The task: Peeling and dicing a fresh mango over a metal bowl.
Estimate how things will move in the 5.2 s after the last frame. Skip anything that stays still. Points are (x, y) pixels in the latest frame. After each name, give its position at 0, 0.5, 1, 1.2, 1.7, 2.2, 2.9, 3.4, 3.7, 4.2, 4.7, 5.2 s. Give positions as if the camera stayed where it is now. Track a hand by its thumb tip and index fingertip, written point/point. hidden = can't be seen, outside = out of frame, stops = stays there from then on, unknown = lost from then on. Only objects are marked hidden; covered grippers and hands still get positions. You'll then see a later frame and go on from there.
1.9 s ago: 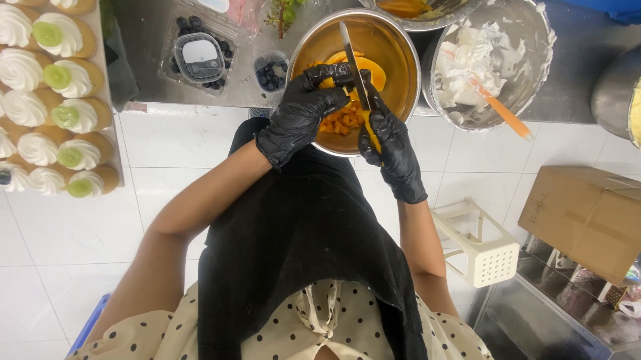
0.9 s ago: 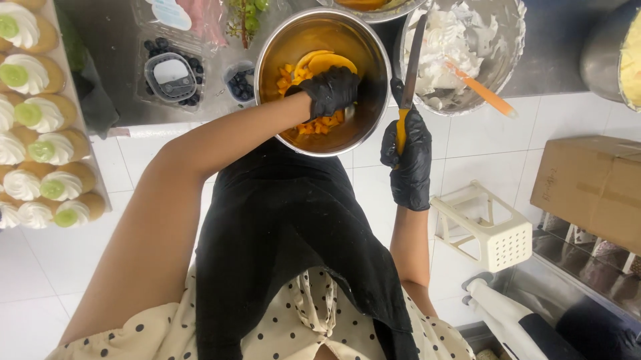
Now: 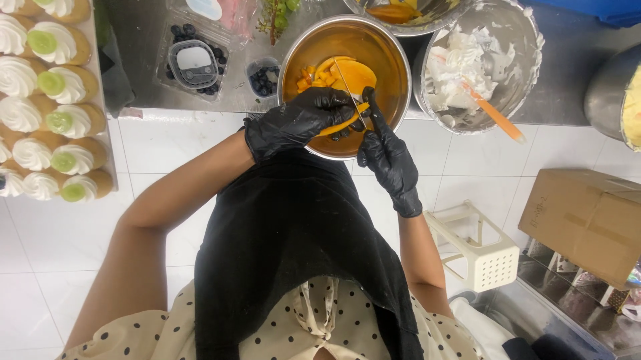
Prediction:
yellow-handled knife: (357, 108) (346, 116) (342, 104) (339, 114) (339, 101) (333, 110) (334, 106) (342, 118) (346, 105) (336, 114) (339, 95) (329, 105)
peeled mango slice: (342, 122) (324, 110) (322, 105) (317, 97) (327, 108) (327, 100) (330, 115) (330, 129) (328, 106) (331, 105) (330, 106) (320, 104)
left hand: (346, 112)/(356, 109) (329, 102)/(345, 93) (325, 108)/(338, 84) (316, 97)/(324, 74) (326, 109)/(337, 92) (324, 101)/(334, 86) (323, 118)/(333, 103) (328, 115)/(342, 110) (319, 98)/(334, 92) (323, 103)/(335, 95) (324, 106)/(337, 97) (316, 98)/(328, 88)
right hand: (368, 134)/(372, 101) (360, 138)/(362, 98) (353, 135)/(359, 91) (350, 135)/(354, 93) (350, 129)/(352, 96) (348, 134)/(352, 99) (346, 130)/(345, 101) (364, 137)/(345, 107) (356, 134)/(356, 98) (345, 137)/(351, 101) (346, 126)/(348, 95) (337, 128)/(344, 87)

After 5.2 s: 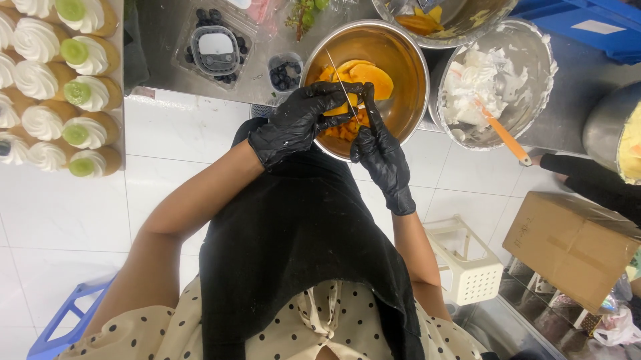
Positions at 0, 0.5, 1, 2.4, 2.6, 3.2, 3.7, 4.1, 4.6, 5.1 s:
yellow-handled knife: (352, 106) (355, 99) (345, 107) (358, 104) (362, 99) (344, 107) (350, 105) (368, 93) (431, 125) hidden
peeled mango slice: (342, 105) (348, 106) (348, 103) (356, 108) (345, 101) (346, 98) (352, 99) (353, 91) hidden hidden
left hand: (339, 98)/(351, 90) (343, 110)/(350, 90) (341, 103)/(350, 80) (348, 111)/(358, 94) (340, 100)/(347, 83) (342, 104)/(350, 69) (346, 100)/(357, 77) (348, 90)/(359, 69) (346, 82)/(350, 50) (317, 109)/(321, 94)
right hand: (358, 130)/(368, 91) (358, 127)/(366, 97) (354, 134)/(362, 102) (363, 135)/(370, 107) (368, 125)/(371, 94) (355, 137)/(359, 107) (358, 131)/(363, 102) (376, 119)/(374, 95) (423, 152)/(432, 131) (390, 135)/(395, 124)

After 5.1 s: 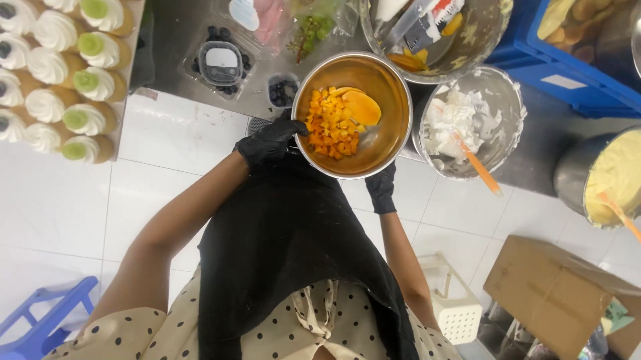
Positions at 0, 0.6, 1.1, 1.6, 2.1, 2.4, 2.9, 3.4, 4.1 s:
yellow-handled knife: hidden hidden (392, 165) (383, 162) (357, 145) (351, 130) (345, 136) (344, 130) (345, 121)
curved mango slice: hidden hidden hidden (361, 122) (336, 125) (342, 137) (333, 122) (325, 118) (328, 117)
left hand: (305, 128)/(310, 116) (313, 125)/(302, 97) (344, 87)/(342, 84) (362, 120)/(372, 118) (339, 127)/(349, 119) (342, 137)/(353, 128) (325, 134)/(335, 112) (330, 114)/(347, 103) (325, 107)/(342, 100)
right hand: (372, 160)/(377, 151) (366, 144)/(375, 134) (380, 195)/(395, 171) (389, 186)/(387, 165) (359, 168)/(367, 144) (356, 156)/(360, 135) (352, 154)/(354, 137) (352, 151)/(362, 121) (352, 142)/(361, 114)

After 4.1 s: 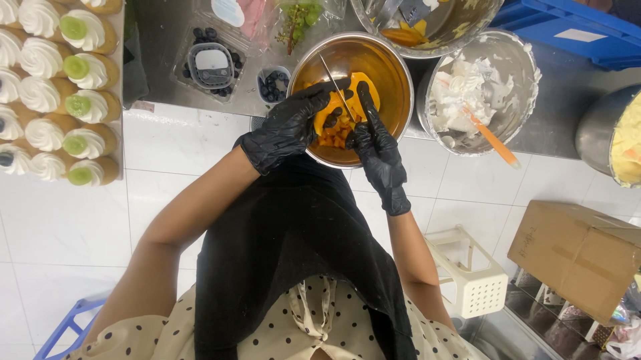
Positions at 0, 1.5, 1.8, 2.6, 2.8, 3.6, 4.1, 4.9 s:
yellow-handled knife: (348, 108) (337, 111) (339, 98) (339, 110) (333, 114) (337, 119) (335, 116) (333, 113)
curved mango slice: (330, 106) (327, 106) (336, 117) (332, 123) (333, 124) (330, 107) (331, 110) (329, 99)
left hand: (325, 97)/(342, 86) (326, 102)/(341, 91) (334, 115)/(342, 108) (330, 115)/(338, 114) (327, 114)/(336, 111) (324, 110)/(334, 100) (322, 106)/(333, 98) (321, 101)/(335, 82)
right hand: (358, 130)/(364, 98) (350, 134)/(355, 105) (349, 127)/(353, 104) (356, 128)/(347, 113) (351, 137)/(351, 108) (348, 146)/(352, 107) (346, 145)/(351, 119) (348, 140)/(353, 101)

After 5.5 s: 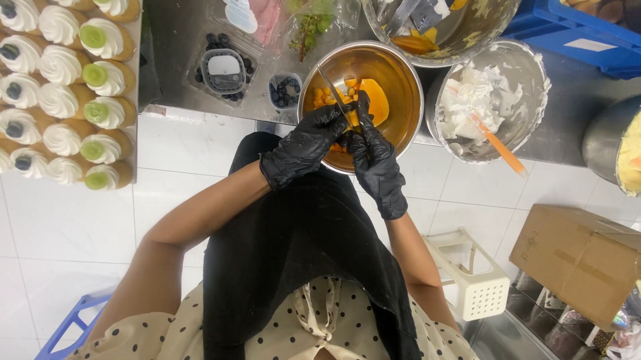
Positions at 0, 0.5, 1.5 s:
yellow-handled knife: (346, 114) (349, 119) (349, 129)
curved mango slice: (349, 119) (347, 134) (347, 132)
left hand: (344, 124)/(352, 115) (340, 129)/(348, 123) (340, 138)/(349, 135)
right hand: (355, 140)/(358, 113) (365, 144)/(360, 127) (362, 150)/(359, 125)

